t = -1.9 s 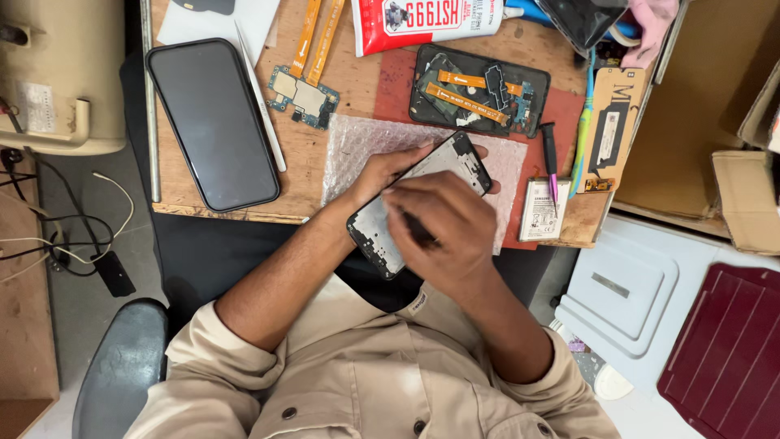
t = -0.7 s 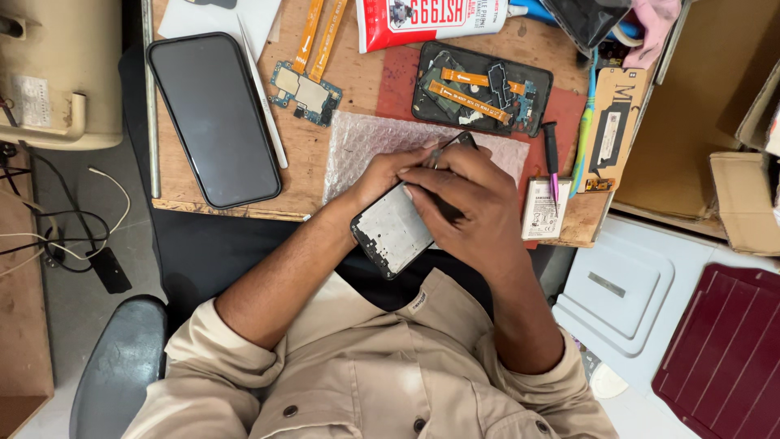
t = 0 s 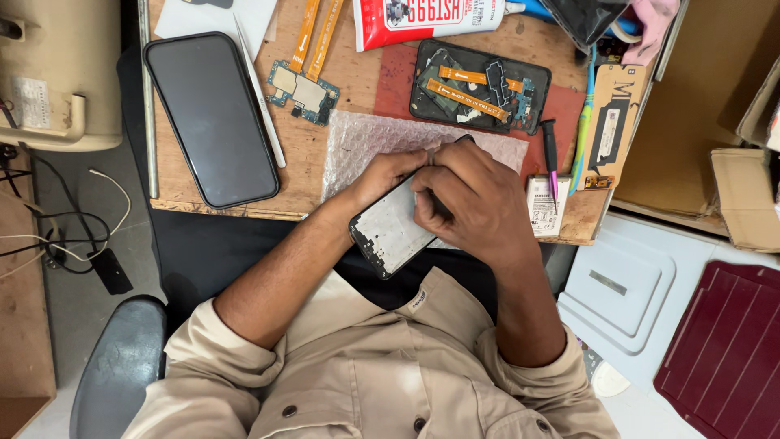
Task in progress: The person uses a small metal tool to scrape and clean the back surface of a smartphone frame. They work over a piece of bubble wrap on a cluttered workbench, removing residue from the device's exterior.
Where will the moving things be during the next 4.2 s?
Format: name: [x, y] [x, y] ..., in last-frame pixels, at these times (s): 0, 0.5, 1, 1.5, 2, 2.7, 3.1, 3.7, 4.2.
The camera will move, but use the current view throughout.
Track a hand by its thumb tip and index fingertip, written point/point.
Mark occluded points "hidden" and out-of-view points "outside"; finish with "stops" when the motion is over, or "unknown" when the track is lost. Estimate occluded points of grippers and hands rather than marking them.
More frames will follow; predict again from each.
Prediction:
small thin metal scraping tool: hidden hidden hidden [457, 190] hidden hidden hidden [554, 212] [652, 185]
left hand: [421, 155]/[442, 166] [426, 144]/[459, 159] [428, 137]/[486, 155] [428, 144]/[460, 159] [424, 150]/[455, 151] [430, 145]/[463, 162] [429, 144]/[458, 156] [436, 141]/[490, 157] [436, 142]/[490, 159]
right hand: [418, 193]/[423, 184] [460, 228]/[471, 209] [579, 150]/[584, 162] [417, 186]/[422, 163] [419, 189]/[415, 171] [431, 178]/[434, 176] [459, 207]/[461, 196] [550, 211]/[561, 203] [631, 145]/[641, 146]

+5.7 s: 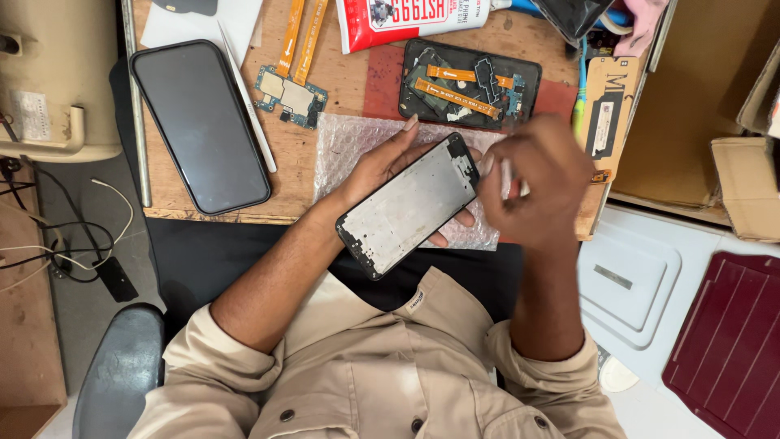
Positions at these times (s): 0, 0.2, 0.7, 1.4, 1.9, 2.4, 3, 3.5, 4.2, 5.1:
small thin metal scraping tool: hidden [563, 98] [467, 181] [464, 203] [448, 210] [434, 211] [454, 185] [458, 195] [456, 181] [473, 183]
left hand: [410, 114]/[477, 155] [408, 117]/[476, 150] [411, 123]/[462, 144] [406, 131]/[448, 149] [417, 146]/[447, 147] [415, 151]/[451, 160] [416, 150]/[447, 150] [426, 148]/[450, 194] [402, 155]/[443, 159] [424, 149]/[452, 187]
right hand: [491, 154]/[496, 152] [536, 111]/[538, 82] [427, 170]/[434, 160] [440, 169]/[426, 166] [430, 182]/[423, 174] [411, 185]/[416, 182] [415, 175]/[422, 164] [426, 174]/[429, 165] [429, 164]/[432, 156] [448, 161]/[446, 153]

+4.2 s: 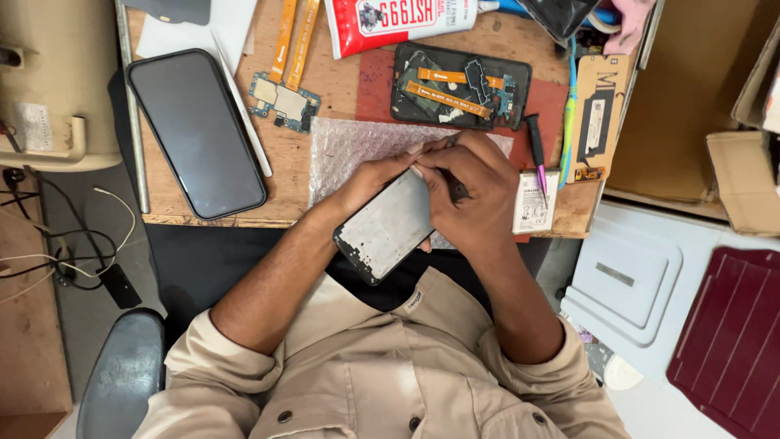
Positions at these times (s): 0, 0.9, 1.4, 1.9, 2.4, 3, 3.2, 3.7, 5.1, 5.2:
small thin metal scraping tool: [451, 183] [467, 185] [458, 187] hidden hidden hidden [463, 161] hidden hidden hidden
left hand: [396, 158]/[435, 161] [419, 152]/[448, 188] [412, 152]/[439, 190] [408, 155]/[438, 167] [419, 152]/[448, 185] [420, 153]/[448, 195] [414, 155]/[449, 186] [415, 152]/[446, 192] [424, 158]/[455, 192] [415, 153]/[452, 188]
right hand: [424, 167]/[426, 158] [442, 163]/[440, 155] [437, 166]/[431, 161] [417, 186]/[414, 183] [449, 171]/[438, 164] [460, 168]/[450, 158] [462, 147]/[462, 142] [450, 175]/[434, 166] [436, 180]/[431, 173] [454, 160]/[450, 155]

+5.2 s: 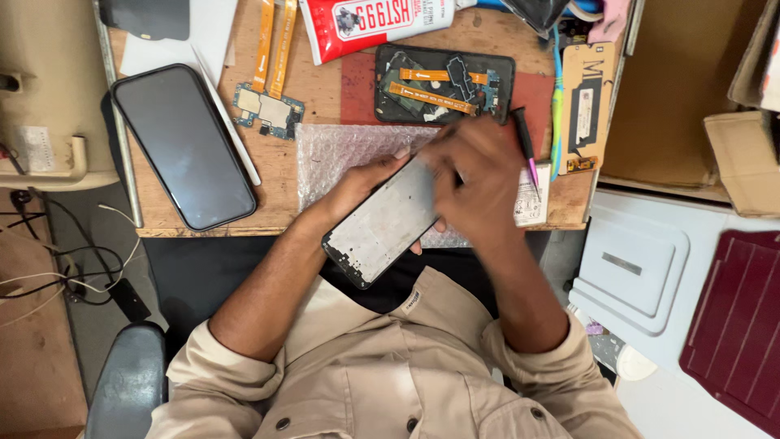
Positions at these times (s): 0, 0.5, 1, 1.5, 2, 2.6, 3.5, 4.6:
small thin metal scraping tool: hidden [447, 143] [444, 158] hidden hidden [433, 200] [441, 192] [471, 128]
left hand: [399, 152]/[440, 184] [396, 143]/[448, 156] [395, 144]/[440, 174] [397, 145]/[428, 176] [397, 147]/[433, 173] [400, 152]/[437, 171] [402, 148]/[434, 187] [400, 151]/[445, 178]
right hand: [436, 156]/[431, 151] [432, 148]/[445, 114] [420, 155]/[424, 148] [426, 169]/[420, 172] [422, 178]/[414, 178] [418, 181]/[415, 180] [419, 173]/[418, 173] [460, 133]/[472, 93]

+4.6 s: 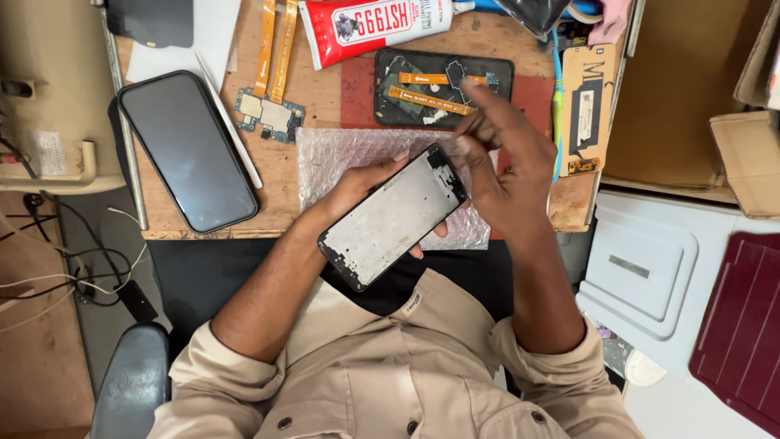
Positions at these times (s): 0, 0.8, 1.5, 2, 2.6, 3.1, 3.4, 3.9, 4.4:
smartphone frame with silver plate: [391, 217] [388, 224] [426, 285] [386, 202] [381, 193] [381, 193] [381, 193] [387, 190] [401, 210]
small thin metal scraping tool: [469, 132] [516, 153] [558, 172] [519, 190] [527, 199] [505, 209] [495, 244] [514, 224] [534, 201]
left hand: [401, 155]/[445, 181] [403, 161]/[437, 190] [410, 203]/[492, 218] [418, 189]/[424, 172] [439, 354]/[482, 313] outside/[478, 385] outside/[482, 387] [397, 244]/[385, 157] [408, 247]/[395, 190]
right hand: [459, 137]/[470, 97] [420, 181]/[405, 179] [549, 181]/[557, 153] [512, 181]/[513, 155] [518, 200]/[546, 162] [492, 200]/[485, 178] [456, 232]/[475, 181] [499, 231]/[488, 184] [526, 205]/[522, 198]

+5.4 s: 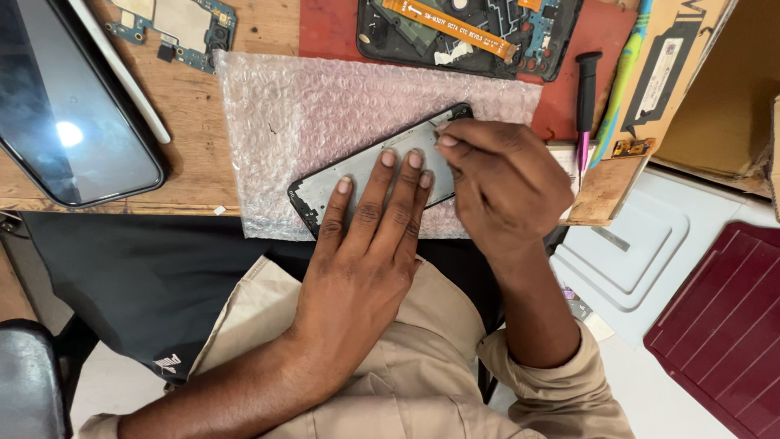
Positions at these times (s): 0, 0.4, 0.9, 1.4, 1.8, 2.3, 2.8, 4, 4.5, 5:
small thin metal scraping tool: [448, 132] [490, 167] [461, 177] hidden hidden hidden [492, 160] [497, 143] [487, 156] [459, 159]
left hand: [404, 248]/[417, 174] [405, 253]/[418, 178] [402, 252]/[411, 183] [402, 253]/[415, 182] [402, 253]/[415, 179] [400, 253]/[408, 189] [396, 250]/[414, 178] stops
right hand: [446, 139]/[454, 145] [467, 114]/[473, 119] [436, 131]/[452, 137] [448, 135]/[447, 136] [475, 119]/[471, 125] [428, 147]/[429, 156] [468, 109]/[481, 110] [468, 99]/[484, 100] [457, 107]/[471, 116] [430, 117]/[448, 124]

